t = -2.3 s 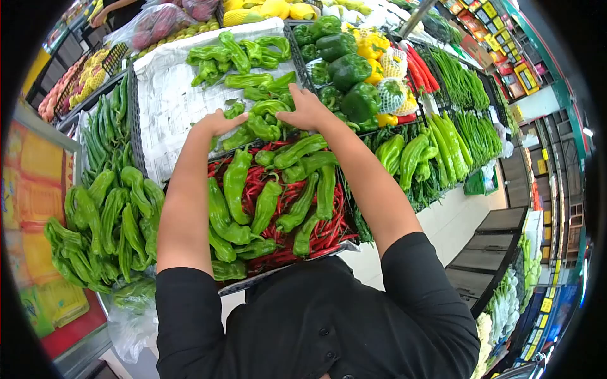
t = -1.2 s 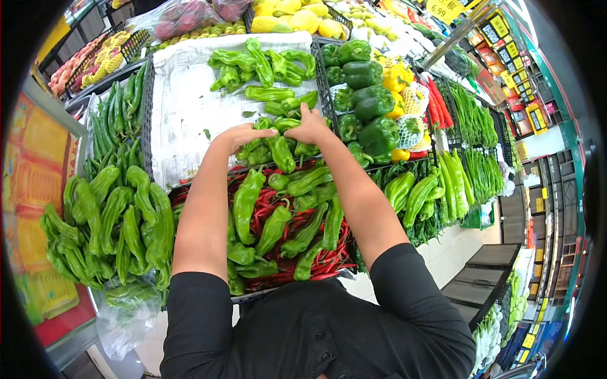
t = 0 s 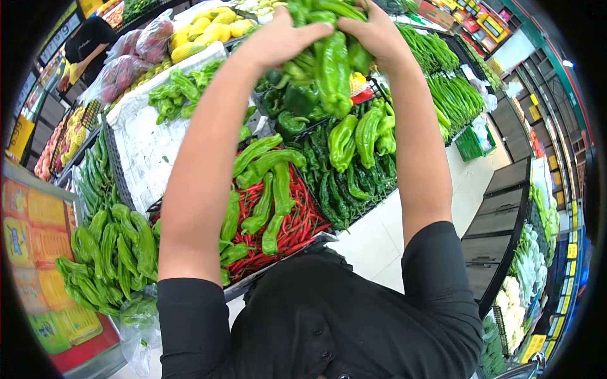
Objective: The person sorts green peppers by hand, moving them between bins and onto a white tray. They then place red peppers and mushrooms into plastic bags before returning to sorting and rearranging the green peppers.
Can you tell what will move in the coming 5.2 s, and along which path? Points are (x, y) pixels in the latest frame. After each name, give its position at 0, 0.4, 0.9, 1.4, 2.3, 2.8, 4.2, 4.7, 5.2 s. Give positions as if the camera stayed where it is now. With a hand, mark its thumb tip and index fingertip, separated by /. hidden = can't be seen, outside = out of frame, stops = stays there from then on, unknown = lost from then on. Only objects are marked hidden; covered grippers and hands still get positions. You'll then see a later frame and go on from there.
large bunch of green peppers: (327, 49) (357, 111) (348, 112) (351, 107) stops
small handful of green peppers: (245, 128) (245, 128) (245, 128) (245, 128) (211, 106) (245, 189) stops
large bunch of green peppers: (185, 91) (185, 91) (185, 91) (185, 91) (185, 91) (185, 91) (193, 97) (205, 113) (202, 114)
left hand: (331, 29)/(289, 21) (364, 106)/(337, 84) (337, 114)/(322, 88) (196, 124)/(187, 116) (216, 107)/(201, 98) (237, 203)/(233, 171) (176, 95)/(160, 110) (182, 105)/(170, 120) (177, 104)/(172, 112)
right hand: (339, 18)/(343, 3) (369, 101)/(380, 87) (367, 105)/(392, 89) (385, 102)/(401, 92) (391, 110)/(405, 96) (387, 114)/(398, 97) (200, 77)/(219, 64) (198, 91)/(220, 88) (206, 91)/(212, 99)

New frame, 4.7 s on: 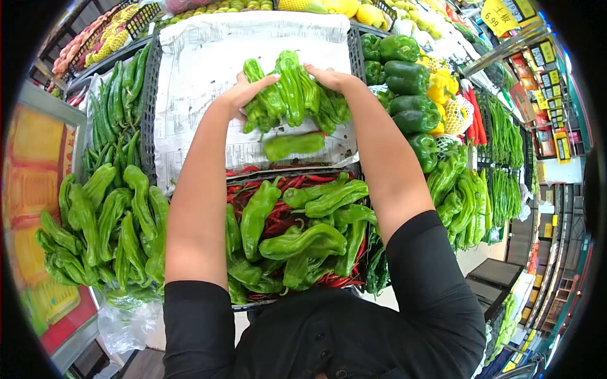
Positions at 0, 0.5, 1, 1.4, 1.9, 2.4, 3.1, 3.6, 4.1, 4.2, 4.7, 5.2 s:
large bunch of green peppers: (292, 93) (296, 100) (439, 102) (498, 173) (418, 200) (383, 216) (386, 223) (382, 213) stops
light green pepper: (294, 145) (294, 145) (294, 145) (294, 145) (294, 145) (294, 145) (294, 145) (299, 152) (277, 196) (257, 225) (238, 244) (233, 240)
left hand: (279, 77)/(247, 79) (283, 81)/(260, 78) (489, 90)/(430, 57) (535, 172)/(496, 126) (467, 244)/(425, 169) (412, 225)/(381, 181) (280, 147)/(278, 137) (275, 165)/(279, 147) (256, 240)/(238, 212) (247, 269)/(226, 244) (245, 289)/(218, 271) (309, 159)/(309, 142)
right hand: (300, 64)/(321, 71) (321, 80)/(314, 86) (490, 88)/(446, 76) (537, 182)/(515, 165) (471, 218)/(450, 180) (391, 262)/(426, 239) (404, 260)/(442, 233) (406, 250)/(437, 223) (410, 252)/(442, 223) (408, 257)/(440, 229) (402, 262)/(433, 234) (417, 255)/(447, 229)

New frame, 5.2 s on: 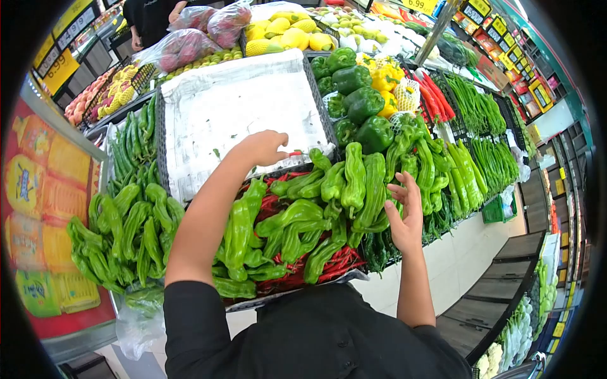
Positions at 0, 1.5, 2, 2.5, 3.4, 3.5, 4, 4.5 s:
small red chili: (295, 153) (283, 292) hidden hidden hidden hidden hidden hidden
curved green pepper: hidden hidden hidden (178, 241) (178, 241) (178, 241) (173, 245) (167, 251)
left hand: (284, 156)/(282, 145) (279, 297)/(273, 292) (284, 299)/(281, 292) (287, 304)/(283, 297) (176, 330)/(177, 327) (177, 334)/(177, 331) (171, 336)/(172, 333) (180, 342)/(181, 338)
right hand: (388, 204)/(405, 172) (385, 250)/(396, 221) (379, 261)/(381, 234) (373, 268)/(367, 246) (179, 259)/(186, 223) (170, 257)/(182, 216) (169, 241)/(188, 205) (158, 247)/(186, 211)

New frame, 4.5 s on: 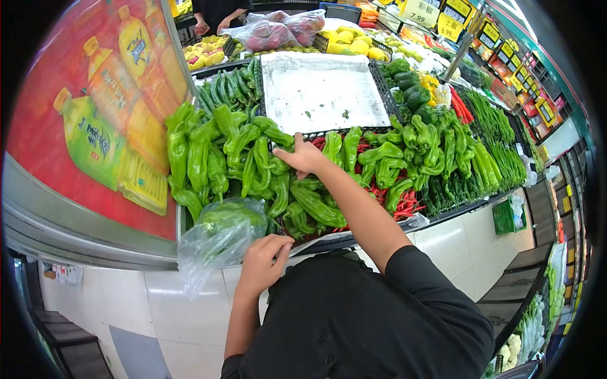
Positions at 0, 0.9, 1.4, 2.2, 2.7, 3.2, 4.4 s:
curved green pepper: (281, 163) (323, 131) (343, 97) (272, 115) (275, 119) stops
tapered green pepper: (273, 132) (273, 132) (273, 132) (273, 132) (267, 129) (299, 74) (291, 123)
left hand: (288, 246)/(290, 242) (305, 239)/(309, 237) (322, 212)/(325, 208) (269, 221)/(272, 215) (283, 198)/(284, 191) (248, 215)/(250, 208) (193, 187)/(178, 173)
right hand: (278, 154)/(303, 136) (333, 145)/(336, 127) (351, 96)/(350, 85) (277, 136)/(275, 114) (274, 142)/(274, 121) (311, 86)/(305, 75) (298, 108)/(278, 107)

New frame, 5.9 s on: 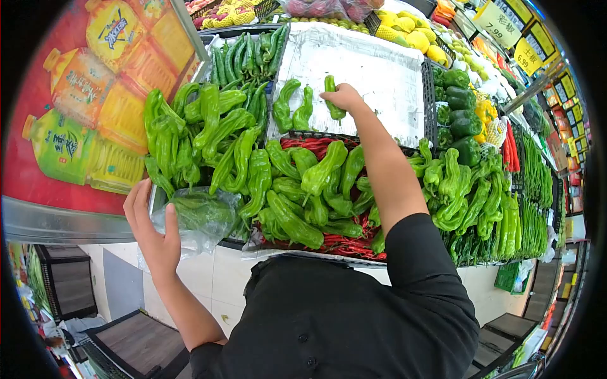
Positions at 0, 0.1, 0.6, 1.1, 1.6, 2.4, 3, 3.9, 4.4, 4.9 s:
slim green pepper: (333, 98) (330, 103) (320, 113) stops
short green pepper: (163, 140) (163, 140) (163, 140) (161, 137) (149, 136) (349, 86) (335, 112) stops
thick green pepper: (166, 112) (166, 112) (166, 112) (166, 112) (166, 112) (166, 112) (166, 112) (206, 119) (288, 139) (318, 140)
left hand: (166, 207)/(147, 180) (161, 207)/(146, 183) (155, 179)/(149, 161) (160, 144)/(143, 126) (162, 140)/(141, 127) (152, 127)/(132, 107) (161, 118)/(146, 106) (222, 131)/(201, 97) (282, 154)/(314, 120) (280, 157)/(276, 124)
right hand: (319, 97)/(332, 99) (317, 101)/(333, 101) (318, 102)/(325, 106) (318, 98)/(335, 88) (299, 93)/(301, 77) (342, 84)/(357, 75) (325, 110)/(346, 102) (318, 92)/(323, 98) (301, 151)/(282, 125) (347, 152)/(319, 118)

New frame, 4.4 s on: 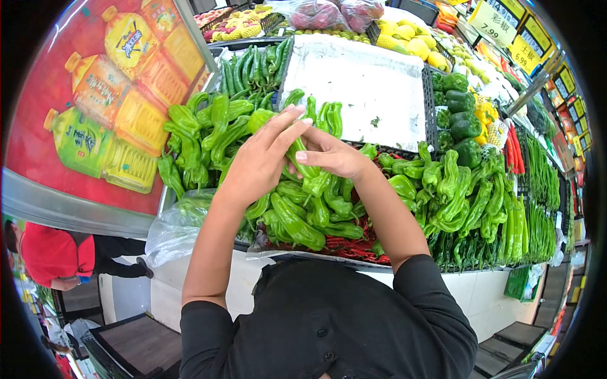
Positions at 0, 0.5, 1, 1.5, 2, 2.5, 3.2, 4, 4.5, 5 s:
thick green pepper: (286, 140) (313, 140) (343, 92) (354, 116) (351, 122) stops
long green pepper: hidden hidden hidden (182, 122) (182, 122) (177, 118) (263, 146) (393, 86) (367, 126) (367, 127)
left hand: (281, 154)/(306, 121) (280, 157)/(275, 127) (296, 157)/(285, 131) (186, 208)/(180, 190) (171, 160)/(160, 144) (199, 123)/(190, 111) (238, 170)/(252, 140) (232, 177)/(244, 165) (226, 198)/(226, 182) (202, 185)/(205, 167)
right hand: (297, 151)/(282, 129) (338, 149)/(314, 121) (332, 118)/(336, 97) (353, 121)/(359, 115) (352, 125)/(362, 112) (337, 123)/(338, 108) (287, 137)/(271, 93) (394, 86)/(406, 85) (363, 121)/(373, 119) (366, 127)/(379, 131)

